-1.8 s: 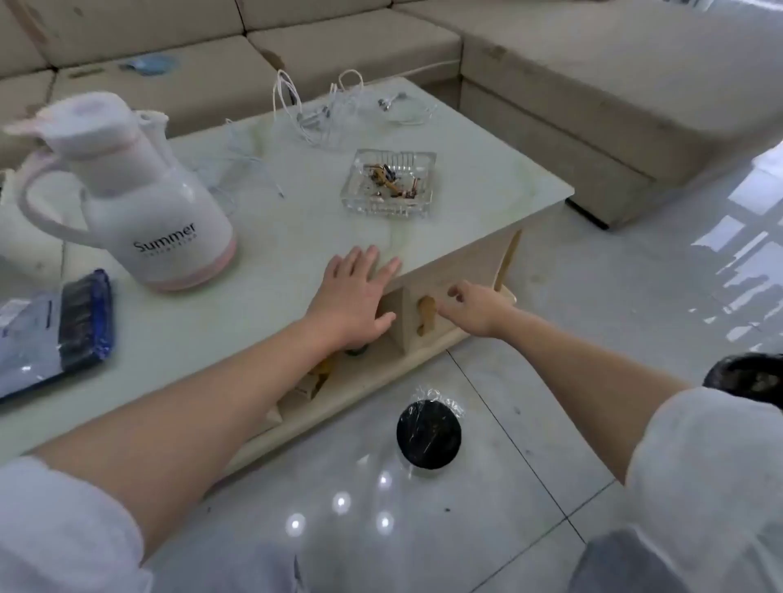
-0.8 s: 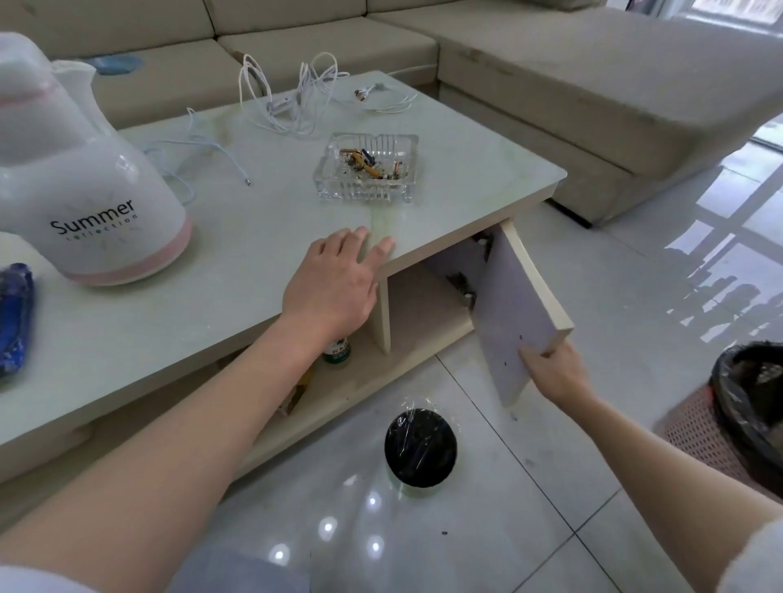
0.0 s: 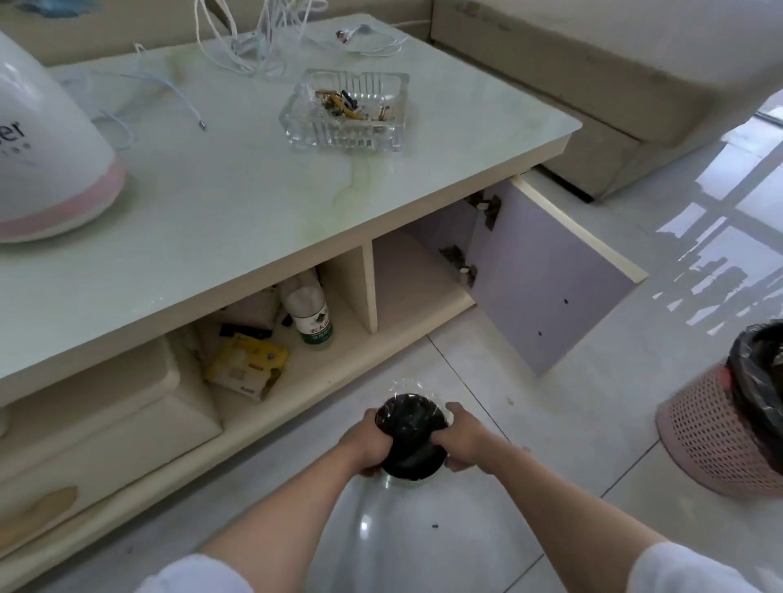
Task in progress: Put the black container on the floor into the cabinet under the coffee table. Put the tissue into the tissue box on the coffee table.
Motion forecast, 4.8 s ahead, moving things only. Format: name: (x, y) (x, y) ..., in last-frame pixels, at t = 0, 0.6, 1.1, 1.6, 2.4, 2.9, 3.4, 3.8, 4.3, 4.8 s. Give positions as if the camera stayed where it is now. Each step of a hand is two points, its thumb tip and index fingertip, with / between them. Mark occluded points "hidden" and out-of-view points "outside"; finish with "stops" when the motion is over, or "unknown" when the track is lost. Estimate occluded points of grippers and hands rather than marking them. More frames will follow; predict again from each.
green container with black lid: (411, 438) (444, 336) (424, 284) (411, 274) (386, 268) (386, 268) hidden hidden hidden hidden
cream cabinet door: (548, 275) (548, 275) (548, 275) (548, 275) (527, 285) (443, 261) (418, 259) (420, 262) (420, 262) hidden
left hand: (392, 434)/(387, 425) (447, 352)/(421, 317) (428, 314)/(401, 278) (419, 311)/(403, 276) (365, 229)/(373, 183) (357, 205)/(361, 187) (352, 204)/(360, 187) (350, 201)/(355, 184) unknown
right hand: (438, 440)/(441, 411) (493, 328)/(481, 327) (442, 282)/(440, 280) (431, 288)/(424, 281) (559, 247)/(573, 239) (413, 238)/(426, 253) (393, 245)/(398, 234) (395, 174)/(408, 195) unknown

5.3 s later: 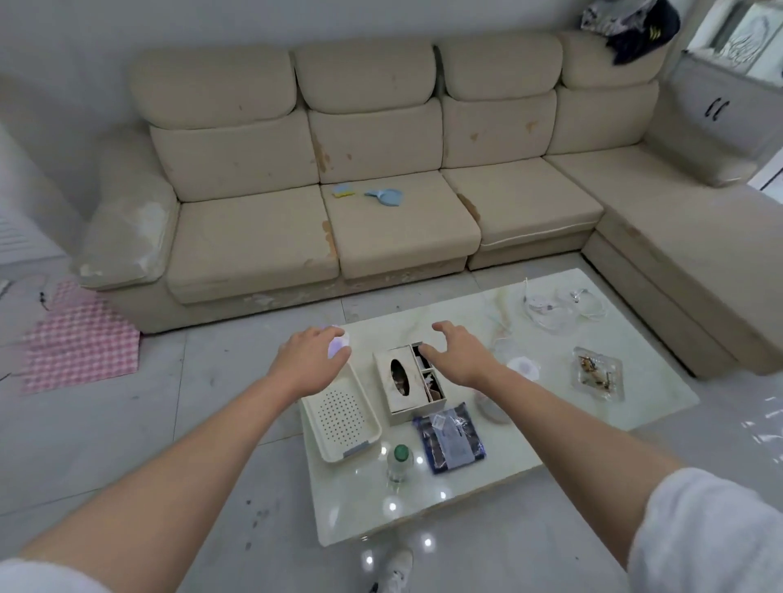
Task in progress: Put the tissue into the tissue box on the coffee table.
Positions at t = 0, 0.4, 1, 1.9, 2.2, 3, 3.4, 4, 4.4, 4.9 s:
purple tissue pack: (338, 345) (338, 345) (330, 347) (380, 324) (400, 360) (397, 373) stops
cream tissue box with compartments: (410, 381) (410, 381) (403, 382) (404, 389) (424, 393) (407, 385) (411, 387) (410, 386) (413, 376) (413, 376)
left hand: (346, 347)/(341, 332) (322, 308)/(321, 303) (319, 326)/(332, 323) (365, 325)/(359, 328) (387, 358)/(388, 359) (375, 331)/(381, 334) (375, 355)/(383, 349) (396, 358)/(402, 355) (428, 391)/(435, 388) (431, 395)/(436, 396)
right hand: (420, 345)/(435, 326) (394, 314)/(411, 307) (379, 340)/(387, 348) (400, 362)/(403, 357) (432, 354)/(433, 360) (413, 363)/(412, 361) (392, 384)/(391, 381) (420, 398)/(428, 403) (444, 431)/(476, 424) (443, 442)/(463, 442)

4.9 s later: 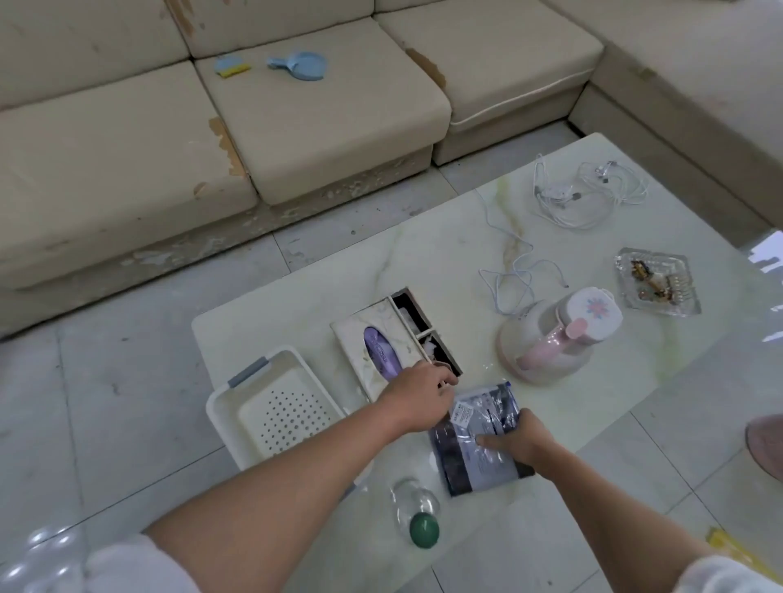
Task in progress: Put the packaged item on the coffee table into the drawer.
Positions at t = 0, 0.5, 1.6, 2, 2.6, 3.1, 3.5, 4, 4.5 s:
black and blue plastic package: (481, 438) (566, 530) (478, 524) (461, 543) (498, 549) (487, 513) (479, 516) (493, 573) hidden
cream drawer with wooden handle: hidden hidden (493, 482) (463, 482) (480, 541) (482, 544) (482, 544) (475, 535) (465, 495)
left hand: (450, 384)/(454, 380) (550, 506)/(552, 503) (484, 538)/(480, 530) (448, 542)/(447, 523) (478, 521)/(476, 517) (461, 498)/(464, 500) (464, 508)/(454, 511) (492, 545)/(496, 515) (482, 545)/(494, 515)
right hand: (475, 444)/(500, 429) (557, 529)/(571, 501) (493, 494)/(480, 493) (454, 498)/(447, 492) (491, 542)/(485, 545) (500, 548)/(493, 543) (500, 549)/(493, 541) (491, 535)/(489, 533) (462, 493)/(455, 483)

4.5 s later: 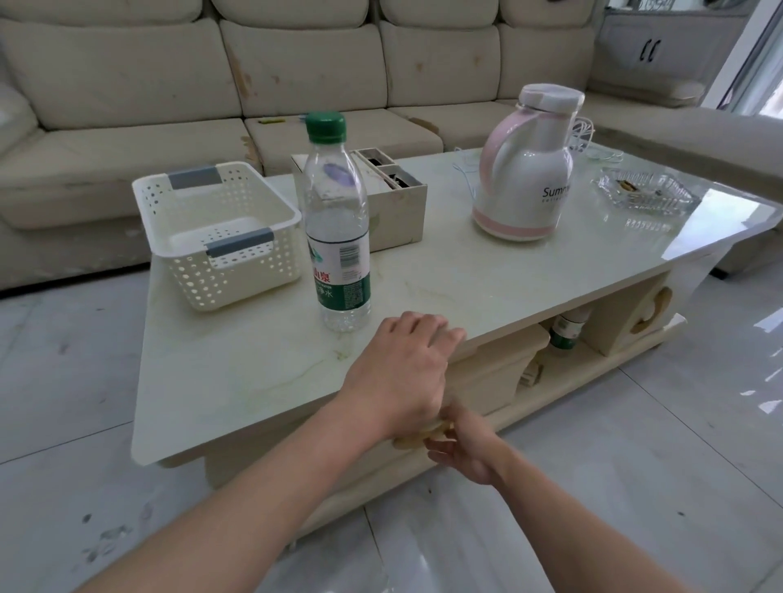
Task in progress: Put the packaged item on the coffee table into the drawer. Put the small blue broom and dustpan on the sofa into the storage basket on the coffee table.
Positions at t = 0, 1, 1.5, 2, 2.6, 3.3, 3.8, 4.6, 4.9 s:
cream drawer with wooden handle: (440, 416) (564, 170) (564, 170) hidden hidden hidden hidden hidden hidden
small blue dustpan: (329, 120) (329, 120) (329, 120) (329, 120) (329, 120) (329, 120) (329, 120) (323, 115) (311, 119)
left hand: (441, 363)/(459, 325) (572, 75)/(563, 138) unknown
right hand: (437, 413)/(430, 417) (624, 55)/(594, 99) unknown

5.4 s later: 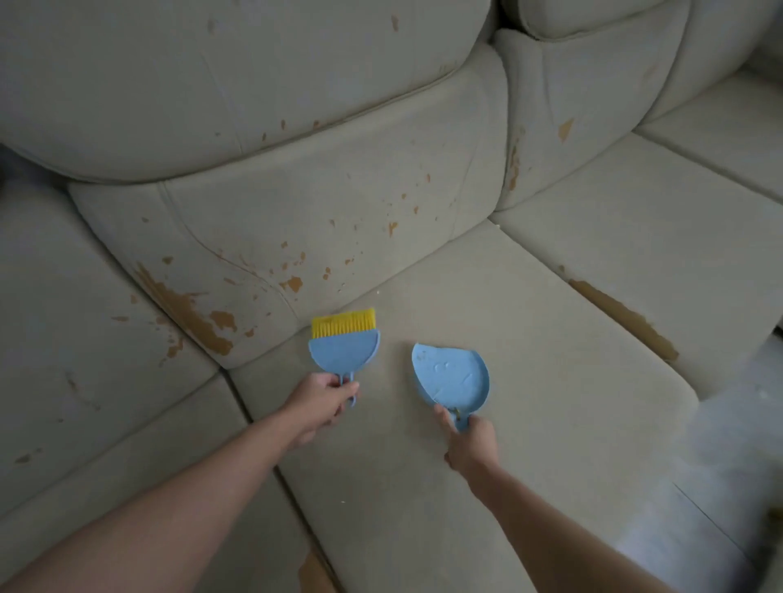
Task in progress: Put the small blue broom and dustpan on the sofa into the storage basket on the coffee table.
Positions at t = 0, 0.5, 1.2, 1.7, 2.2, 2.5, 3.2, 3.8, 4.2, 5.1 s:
small blue brush with yellow bristles: (344, 345) outside hidden hidden hidden hidden hidden hidden hidden hidden
small blue dustpan: (450, 378) (761, 443) hidden hidden hidden hidden hidden hidden hidden hidden
left hand: (353, 388)/(352, 398) outside unknown
right hand: (434, 408)/(453, 434) outside unknown

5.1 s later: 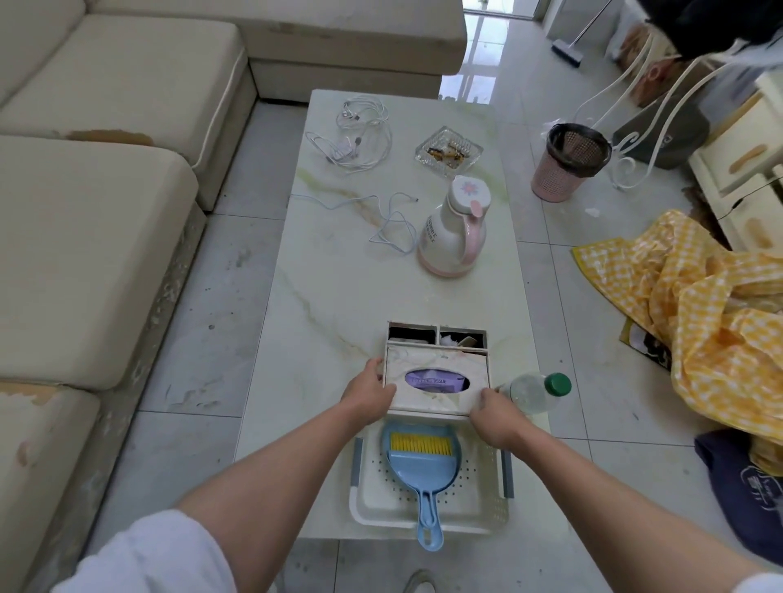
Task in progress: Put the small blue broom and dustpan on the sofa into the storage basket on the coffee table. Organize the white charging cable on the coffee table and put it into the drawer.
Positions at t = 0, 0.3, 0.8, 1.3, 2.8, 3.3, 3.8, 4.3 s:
white and pink thermos jug: (453, 230) (453, 230) (453, 230) (453, 230) (459, 231) (503, 277) (509, 285) (509, 285)
loose white charging cable: (387, 221) (387, 221) (387, 221) (387, 221) (387, 221) (387, 221) (387, 221) (377, 197)
left hand: (394, 382)/(380, 355) (355, 316)/(349, 307) (168, 160)/(180, 158) (242, 47)/(254, 54) (444, 220)/(465, 214) (487, 265)/(513, 252) (445, 237)/(475, 226) (360, 181)/(373, 183)
right hand: (481, 412)/(479, 406) (448, 351)/(448, 352) (280, 215)/(304, 219) (300, 102)/(315, 126) (470, 240)/(472, 233) (512, 285)/(518, 278) (462, 290)/(462, 314) (362, 212)/(403, 206)

